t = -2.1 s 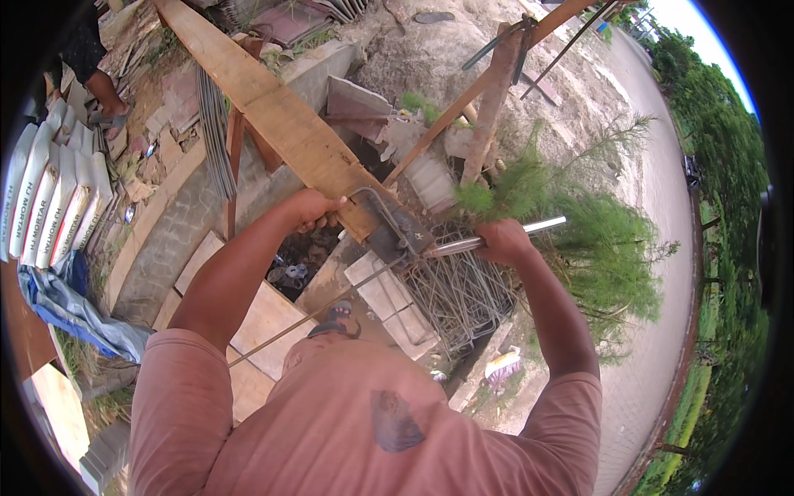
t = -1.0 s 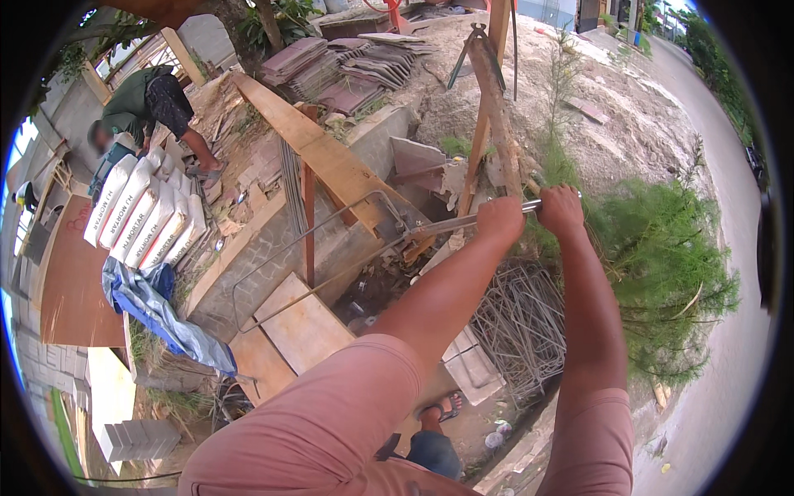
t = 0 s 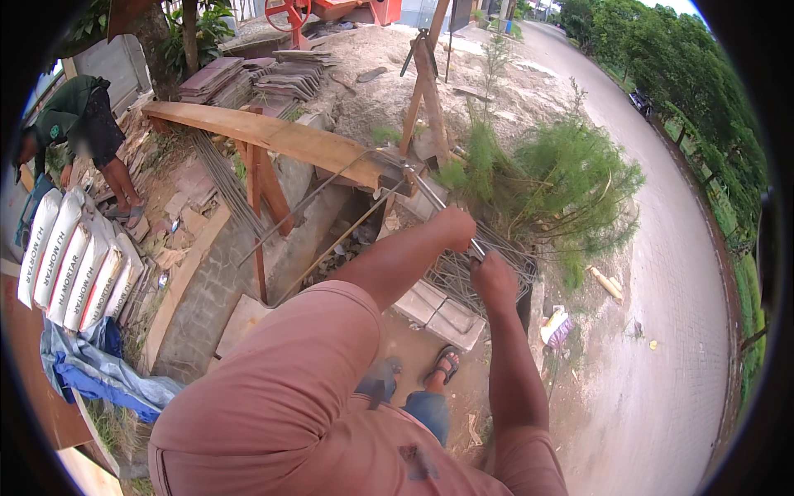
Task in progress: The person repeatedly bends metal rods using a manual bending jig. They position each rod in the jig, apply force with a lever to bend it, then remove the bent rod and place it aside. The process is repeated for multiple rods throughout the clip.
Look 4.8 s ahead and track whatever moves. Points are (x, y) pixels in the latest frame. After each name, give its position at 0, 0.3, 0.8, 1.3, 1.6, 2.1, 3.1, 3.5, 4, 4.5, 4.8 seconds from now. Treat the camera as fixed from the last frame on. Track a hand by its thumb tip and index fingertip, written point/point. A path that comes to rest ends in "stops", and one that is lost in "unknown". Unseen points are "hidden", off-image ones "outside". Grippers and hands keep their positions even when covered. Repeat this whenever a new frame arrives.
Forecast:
shiny metal bending lever: (445, 212) (435, 218) (440, 241) (490, 231) (528, 354) (540, 455) (518, 394) (488, 336) (345, 164) (317, 139) (316, 140)
thin steel rod: (316, 223) (335, 193) (336, 223) (348, 206) (428, 218) (399, 359) hidden hidden hidden hidden hidden
left hand: (457, 247)/(456, 241) (442, 259)/(442, 253) (312, 231)/(298, 226) (294, 235)/(286, 246) (371, 241)/(358, 241) (425, 305)/(415, 310) (364, 345)/(352, 352) (384, 374)/(374, 380) (311, 401)/(311, 407) (357, 418)/(367, 429) (329, 350)/(328, 357)
right hand: (475, 263)/(485, 269) (453, 279)/(467, 283) (458, 294)/(472, 300) (499, 284)/(507, 289) (527, 379)/(529, 383) (512, 493)/(512, 493) (525, 413)/(529, 418) (513, 354)/(516, 353) (391, 183)/(394, 176) (328, 162)/(333, 138) (328, 167)/(327, 142)

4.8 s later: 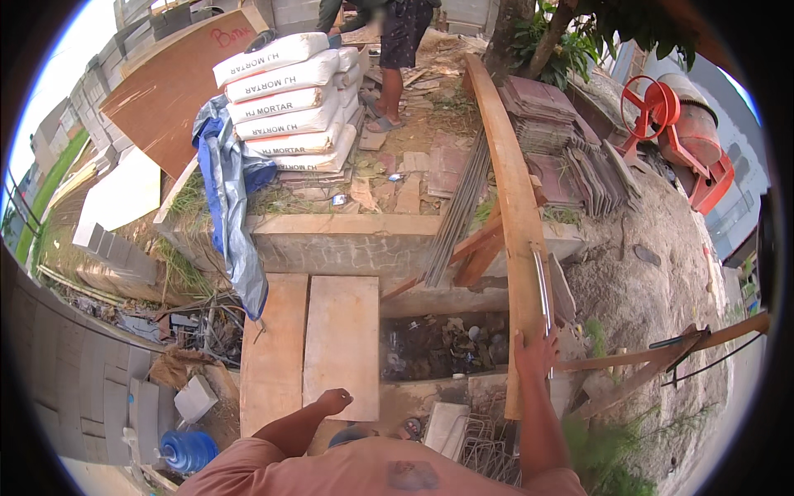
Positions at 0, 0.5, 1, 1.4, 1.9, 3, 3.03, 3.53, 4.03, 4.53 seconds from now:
shiny metal bending lever: (545, 304) (547, 297) (559, 305) (555, 303) (551, 308) (542, 313) (536, 316) outside outside outside
thin steel rod: hidden hidden (425, 260) (397, 319) (385, 291) (441, 302) (442, 308) (528, 448) (505, 453) (522, 435)
left hand: (352, 400)/(347, 398) (399, 313)/(393, 313) (411, 294)/(406, 296) (354, 402)/(349, 410) (330, 371)/(325, 384) (415, 341)/(421, 348) (424, 344)/(430, 352) (538, 436)/(539, 435) outside (515, 395)/(509, 382)
right hand: (522, 336)/(548, 316) (525, 351)/(548, 328) (530, 366)/(555, 343) (532, 362)/(554, 339) (528, 347)/(550, 331) (532, 347)/(540, 347) (527, 356)/(534, 356) outside outside outside

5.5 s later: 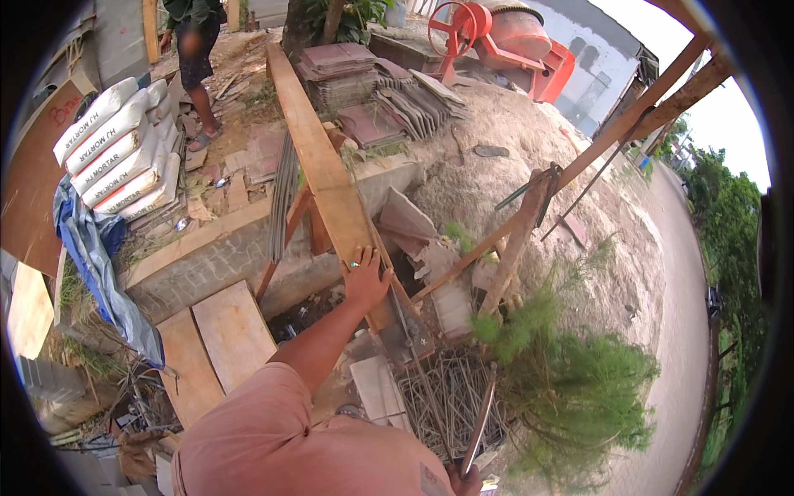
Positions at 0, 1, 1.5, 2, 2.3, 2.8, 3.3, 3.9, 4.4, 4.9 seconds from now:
shiny metal bending lever: (480, 422) (477, 391) (493, 360) (487, 355) (476, 357) (480, 352) (480, 349) (486, 350) (478, 339) (473, 323)
thin steel rod: (408, 337) (412, 344) (411, 341) (410, 347) (405, 361) (410, 356) (410, 354) (417, 358) (409, 362) (411, 397)
left hand: (389, 272)/(374, 250) (388, 273)/(375, 250) (390, 273)/(376, 252) (386, 273)/(372, 251) (382, 270)/(371, 249) (358, 293)/(351, 275) (427, 382)/(427, 392) (430, 387)/(431, 395) (445, 451)/(446, 458) outside
right hand: (453, 468)/(460, 466) (514, 402)/(519, 398) (522, 344)/(529, 346) (517, 343)/(519, 341) (507, 351)/(509, 348) (510, 349)/(509, 347) (510, 347)/(511, 343) (514, 345)/(516, 343) (506, 338)/(507, 336) (505, 328)/(505, 319)

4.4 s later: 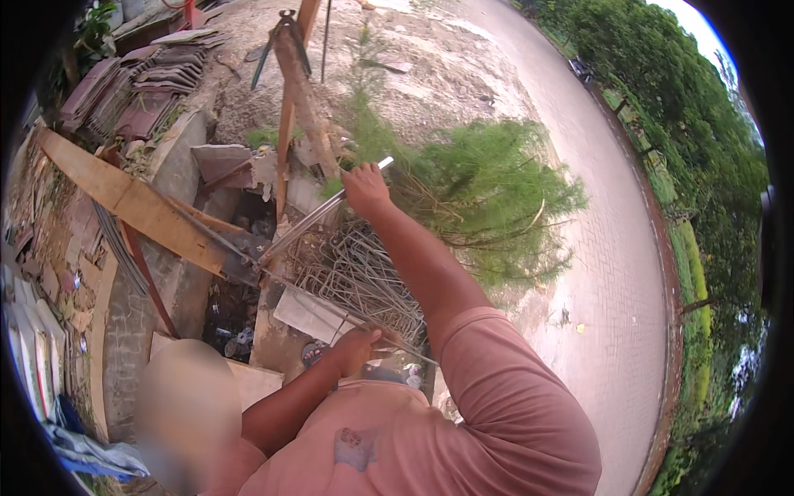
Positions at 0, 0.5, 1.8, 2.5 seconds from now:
shiny metal bending lever: (325, 208) (305, 199) (336, 264) (326, 275)
thin steel rod: (275, 277) (303, 305) (251, 337) (250, 359)
left hand: (378, 328)/(387, 333) (479, 389)/(486, 387) (282, 479)/(281, 480) (259, 485)/(262, 494)
right hand: (350, 188)/(350, 187) (337, 180)/(334, 173) (362, 276)/(376, 265) (375, 307)/(396, 296)

